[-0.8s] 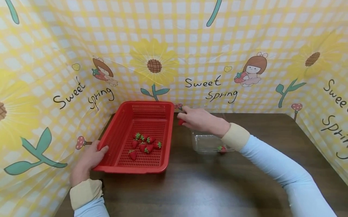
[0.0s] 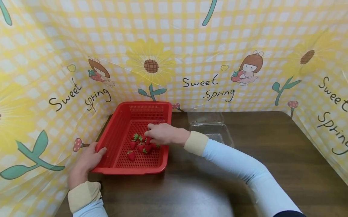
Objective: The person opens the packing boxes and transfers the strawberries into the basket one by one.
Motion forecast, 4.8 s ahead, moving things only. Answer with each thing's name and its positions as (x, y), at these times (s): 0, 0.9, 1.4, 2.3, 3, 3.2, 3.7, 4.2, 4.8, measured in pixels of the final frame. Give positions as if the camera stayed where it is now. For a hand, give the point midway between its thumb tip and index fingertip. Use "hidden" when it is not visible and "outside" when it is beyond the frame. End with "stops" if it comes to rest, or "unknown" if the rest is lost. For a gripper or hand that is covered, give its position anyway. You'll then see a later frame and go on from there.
red strawberry with green leaves: (148, 140) (145, 152) (144, 158) stops
right hand: (144, 140) (134, 157) (136, 151) (161, 122) (200, 127) (207, 130) (210, 139) (210, 145) (210, 145)

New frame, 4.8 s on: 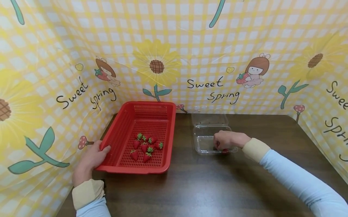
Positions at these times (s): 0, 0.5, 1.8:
red strawberry with green leaves: (220, 147) (222, 146) (157, 136)
right hand: (214, 147) (213, 138) (151, 134)

